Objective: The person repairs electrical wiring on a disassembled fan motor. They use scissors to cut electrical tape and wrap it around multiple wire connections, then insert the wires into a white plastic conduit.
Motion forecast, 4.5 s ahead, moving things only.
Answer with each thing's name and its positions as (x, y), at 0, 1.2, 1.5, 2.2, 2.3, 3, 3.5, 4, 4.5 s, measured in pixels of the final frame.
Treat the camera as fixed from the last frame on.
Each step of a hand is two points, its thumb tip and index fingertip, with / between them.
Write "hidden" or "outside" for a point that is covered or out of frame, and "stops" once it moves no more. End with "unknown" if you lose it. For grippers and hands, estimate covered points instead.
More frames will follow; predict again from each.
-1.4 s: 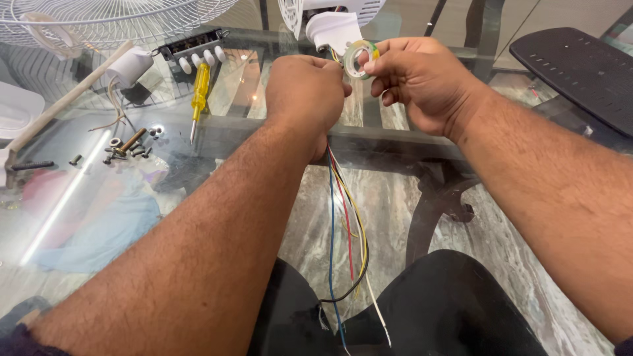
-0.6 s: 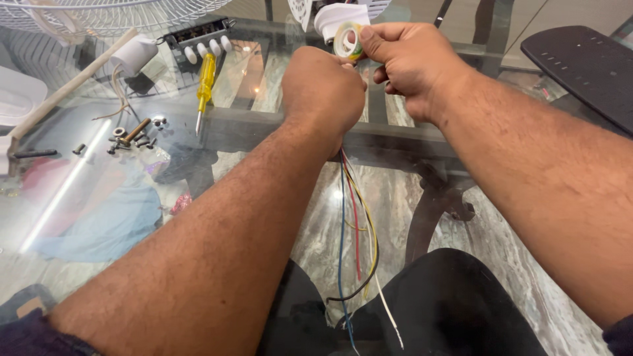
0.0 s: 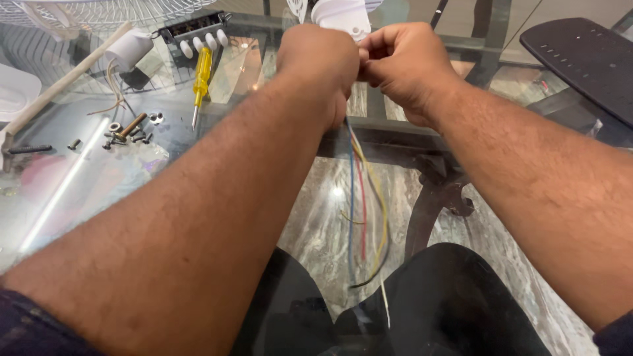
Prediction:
tape roll with green and yellow core: hidden (363, 34) (343, 40) (351, 47) (352, 47) (370, 63) (371, 59) (369, 63) (363, 57)
bundle of colored motor wires: (360, 173) (343, 178) (343, 181) (336, 166) (337, 167) (324, 170) (321, 162) stops
left hand: (349, 46)/(348, 53) (351, 68)/(337, 72) (356, 65)/(341, 75) (342, 42)/(343, 57) (340, 37)/(339, 55) (344, 49)/(348, 61) (334, 35)/(340, 58) (333, 54)/(337, 63) (320, 50)/(320, 64)
right hand: (348, 56)/(351, 53) (369, 24)/(358, 41) (347, 28)/(338, 30) (335, 63)/(347, 73) (346, 61)/(351, 69) (373, 53)/(379, 67) (370, 65)/(373, 56) (368, 65)/(371, 59) (391, 95)/(395, 69)

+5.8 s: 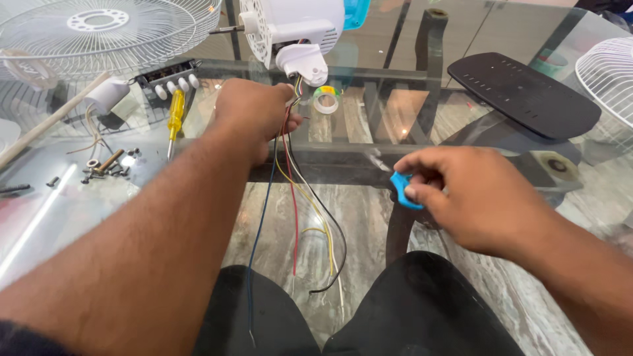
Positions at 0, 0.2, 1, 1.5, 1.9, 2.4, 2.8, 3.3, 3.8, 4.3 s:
blue-handled scissors: (398, 179) (387, 159) (357, 142) (331, 125) (313, 120) (306, 116) (300, 115) (301, 111) (300, 106) (303, 106)
left hand: (289, 91)/(286, 106) (285, 58)/(289, 58) (338, 110)/(335, 138) (198, 105)/(216, 102) (299, 105)/(272, 112) (299, 99)/(294, 107) (295, 97)/(288, 101) (296, 96)/(288, 100) (294, 87)/(289, 102) (296, 91)/(288, 110)
right hand: (411, 190)/(407, 175) (396, 166)/(378, 168) (388, 127)/(338, 146) (343, 102)/(321, 149) (318, 93)/(305, 137) (307, 93)/(296, 129) (308, 91)/(289, 128) (312, 88)/(291, 120) (313, 89)/(293, 115) (312, 94)/(294, 109)

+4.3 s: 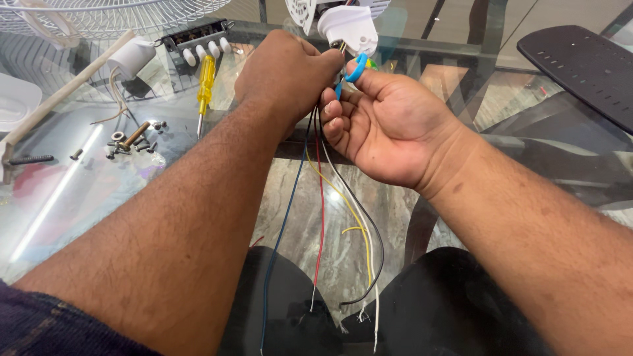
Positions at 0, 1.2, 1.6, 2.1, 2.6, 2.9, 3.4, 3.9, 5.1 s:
tape roll with green and yellow core: (368, 66) (368, 66) (368, 66) (368, 66) (375, 57) (446, 134) (453, 123) (446, 128) (411, 154)
blue-handled scissors: (345, 77) (496, 105) (523, 91) (530, 98) (535, 114) stops
bundle of colored motor wires: (322, 173) (315, 175) (315, 173) (320, 177) (352, 199) stops
left hand: (335, 59)/(323, 82) (336, 86)/(321, 70) (324, 70)/(315, 70) (319, 58)/(316, 59) (340, 83)/(331, 68) (388, 152)/(388, 131) (95, 69)/(120, 33) (157, 69)/(203, 89) (366, 147)/(357, 145)
right hand: (354, 63)/(333, 81) (486, 116)/(489, 96) (510, 98)/(513, 85) (522, 98)/(525, 96) (504, 93)/(530, 70) (424, 142)/(424, 107) (444, 122)/(431, 120) (440, 126)/(429, 121) (382, 170)/(385, 142)

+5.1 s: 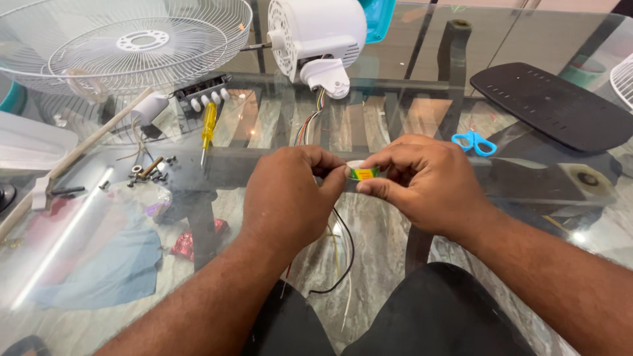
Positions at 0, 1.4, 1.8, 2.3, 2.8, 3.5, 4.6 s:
tape roll with green and yellow core: (362, 172) (376, 175) (376, 177) (378, 184) (374, 176) (385, 179) (367, 175)
bundle of colored motor wires: (333, 212) (333, 212) (333, 212) (333, 212) (333, 212) (333, 212) (307, 198)
left hand: (345, 172)/(339, 171) (330, 177)/(323, 187) (324, 176)/(313, 184) (305, 171)/(301, 180) (309, 177)/(299, 179) (319, 171)/(302, 177) (302, 145)/(311, 143)
right hand: (360, 190)/(362, 167) (379, 169)/(380, 181) (380, 178)/(400, 192) (385, 200)/(383, 183) (384, 189)/(365, 167) (363, 183)/(369, 183) (346, 149)/(346, 161)

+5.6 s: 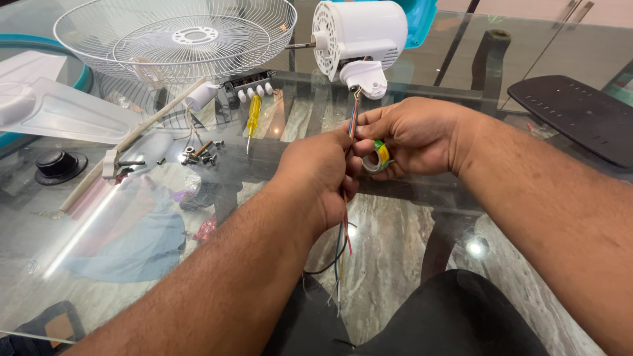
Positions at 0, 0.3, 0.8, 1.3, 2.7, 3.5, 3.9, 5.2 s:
tape roll with green and yellow core: (376, 156) (375, 158) (380, 158) (390, 152) (345, 112) (363, 130) (381, 138) (358, 134)
bundle of colored motor wires: (345, 203) (343, 206) (332, 235) (332, 238) (347, 217) (364, 200) (341, 207) (343, 207)
left hand: (350, 131)/(361, 128) (351, 132)/(347, 125) (338, 148)/(354, 133) (348, 152)/(364, 137) (365, 152)/(354, 159) (368, 132)/(372, 141) (350, 139)/(350, 150) (357, 126)/(360, 145)
right hand: (360, 128)/(346, 133) (355, 131)/(342, 137) (359, 130)/(347, 143) (366, 130)/(361, 143) (364, 103)/(356, 104) (373, 152)/(363, 147) (392, 122)/(373, 127) (368, 124)/(358, 107)

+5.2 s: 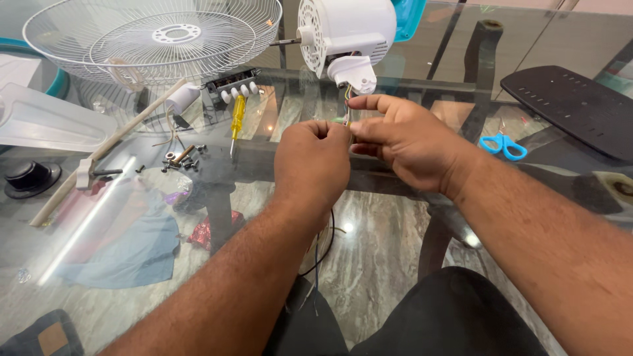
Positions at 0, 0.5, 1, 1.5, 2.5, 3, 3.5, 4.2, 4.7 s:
tape roll with green and yellow core: (349, 133) (363, 141) (376, 145) (383, 147) (392, 147) (386, 148) stops
blue-handled scissors: (501, 142) (501, 142) (501, 142) (501, 142) (501, 142) (483, 149) (487, 182) (446, 182) (373, 179)
bundle of colored motor wires: (329, 216) (327, 206) (337, 191) (332, 197) (337, 190) (338, 191) (337, 188) (335, 187) (332, 190)
left hand: (346, 126)/(350, 145) (340, 133)/(337, 159) (357, 132)/(351, 149) (359, 138)/(344, 165) (353, 142)/(355, 155) (352, 145)/(354, 156) (351, 141)/(354, 154) (349, 141)/(352, 152) (350, 138)/(347, 152)
right hand: (359, 124)/(348, 106) (368, 139)/(359, 124) (376, 145)/(369, 138) (385, 145)/(377, 139) (389, 149)/(388, 124) (487, 153)/(490, 147) (495, 196)/(493, 171) (443, 200)/(429, 174) (383, 157)/(355, 186)

